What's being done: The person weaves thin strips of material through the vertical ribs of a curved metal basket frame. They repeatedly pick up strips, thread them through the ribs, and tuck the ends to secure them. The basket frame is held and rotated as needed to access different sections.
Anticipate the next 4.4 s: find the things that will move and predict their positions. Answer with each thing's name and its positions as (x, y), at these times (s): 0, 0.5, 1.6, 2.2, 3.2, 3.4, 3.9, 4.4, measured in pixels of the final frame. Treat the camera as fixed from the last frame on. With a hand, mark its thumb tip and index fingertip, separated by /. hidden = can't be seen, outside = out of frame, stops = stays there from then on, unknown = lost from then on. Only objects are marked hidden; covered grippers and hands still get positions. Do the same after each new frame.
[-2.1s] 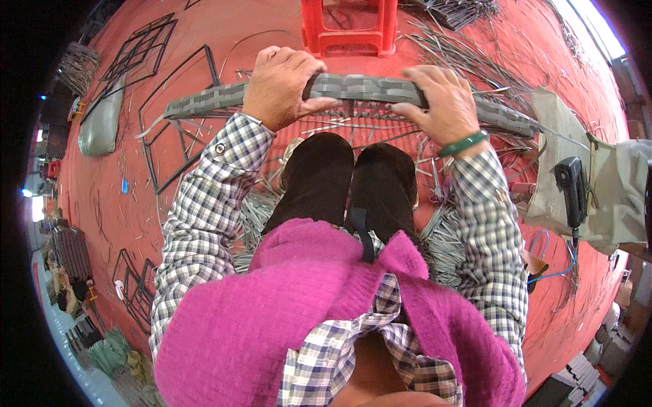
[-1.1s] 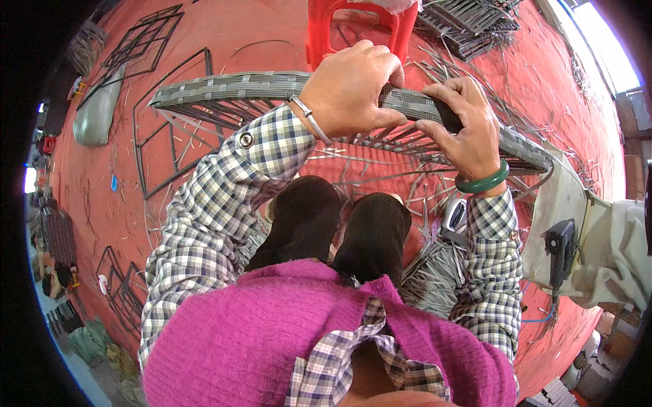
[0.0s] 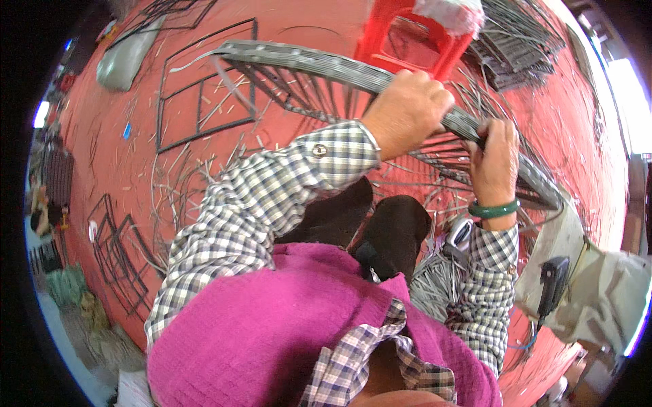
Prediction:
curved grey woven basket frame: (382, 97) (370, 115) (369, 126) (363, 115) (430, 119) (431, 127) (472, 136) (473, 126)
left hand: (440, 126)/(441, 111) (347, 103)/(341, 80) (362, 127)/(351, 92) (344, 84)/(333, 62) (332, 22)/(326, 23) (461, 120)/(459, 79) (492, 128)/(478, 96) (523, 107)/(498, 94)
right hand: (471, 143)/(483, 133) (402, 140)/(414, 110) (371, 134)/(389, 107) (386, 114)/(400, 89) (479, 141)/(491, 118) (482, 131)/(492, 111) (509, 149)/(520, 129) (520, 142)/(531, 127)

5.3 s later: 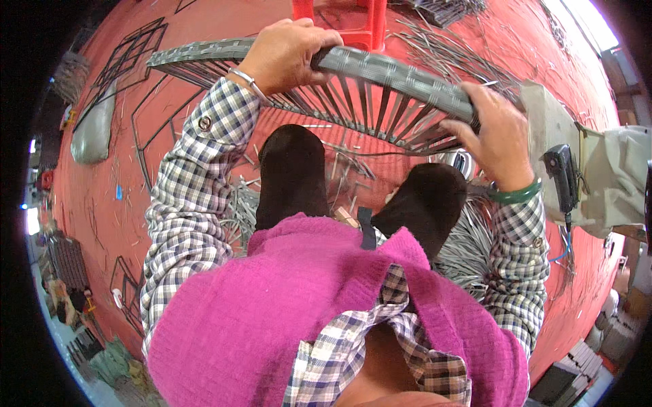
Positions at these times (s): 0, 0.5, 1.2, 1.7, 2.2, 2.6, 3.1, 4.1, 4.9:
curved grey woven basket frame: (341, 90) (322, 121) (305, 126) (297, 109) (282, 94) (282, 84) (271, 62) (287, 82) (269, 67)
left hand: (320, 72)/(333, 46) (289, 91)/(295, 75) (280, 95)/(278, 62) (278, 110)/(259, 68) (268, 106)/(283, 110) (292, 110)/(292, 111) (215, 58)/(211, 52) (265, 79)/(266, 69) (229, 62)/(244, 66)
right hand: (448, 122)/(463, 89) (368, 113)/(362, 111) (321, 104)/(321, 113) (305, 86)/(311, 99) (286, 70)/(296, 85) (304, 69)/(310, 87) (339, 104)/(308, 53) (255, 46)/(265, 52) (244, 31)/(252, 43)

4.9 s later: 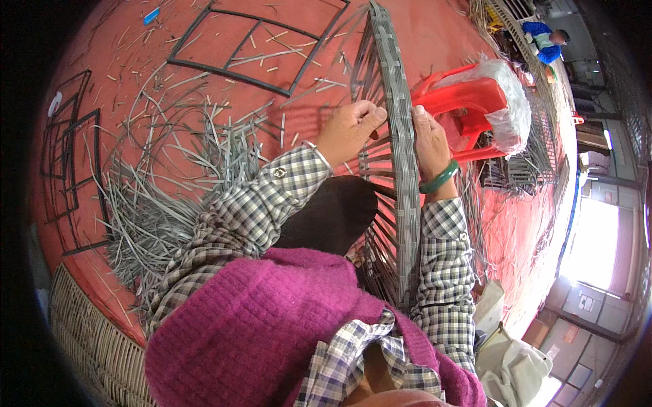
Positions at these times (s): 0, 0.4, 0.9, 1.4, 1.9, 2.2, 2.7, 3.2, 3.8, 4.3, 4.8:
curved grey woven basket frame: (395, 158) (397, 154) (393, 150) (414, 167) (412, 175) (411, 170) (409, 179) (412, 175) (420, 165) (441, 142) (414, 135)
left hand: (383, 114)/(378, 124) (390, 112)/(386, 127) (365, 53)/(367, 60) (432, 50)/(423, 46) (449, 95)/(422, 86) (457, 102)/(426, 94) (449, 102)/(428, 98) (453, 94)/(426, 94) (463, 51)/(447, 68) outside/(409, 12) (393, 1)/(389, 27)
right hand: (420, 109)/(404, 116) (414, 98)/(401, 110) (415, 97)/(415, 117) (431, 190)/(456, 146) (444, 198)/(462, 168) (425, 142)/(442, 131) (436, 116)/(425, 109) (434, 105)/(411, 102) (436, 118)/(434, 115) (446, 122)/(461, 121) (441, 128)/(457, 122)

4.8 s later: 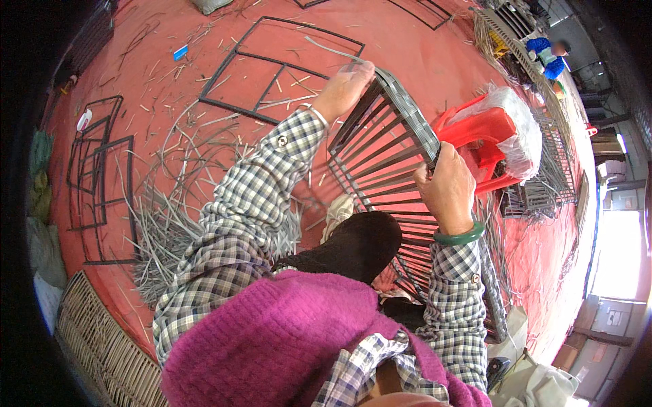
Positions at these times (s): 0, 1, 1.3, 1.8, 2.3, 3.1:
curved grey woven basket frame: (402, 175) (448, 222) (445, 230) (462, 246) (472, 263) (452, 248)
left hand: (370, 62)/(377, 81) (377, 51)/(386, 63) (371, 29)/(375, 41) (375, 19)/(378, 28) (496, 253)/(489, 243) (481, 208)/(479, 202)
right hand: (426, 166)/(441, 158) (418, 148)/(429, 148) (480, 217)/(500, 211) (490, 315)/(509, 313) (476, 294)/(500, 287) (463, 279)/(464, 266)

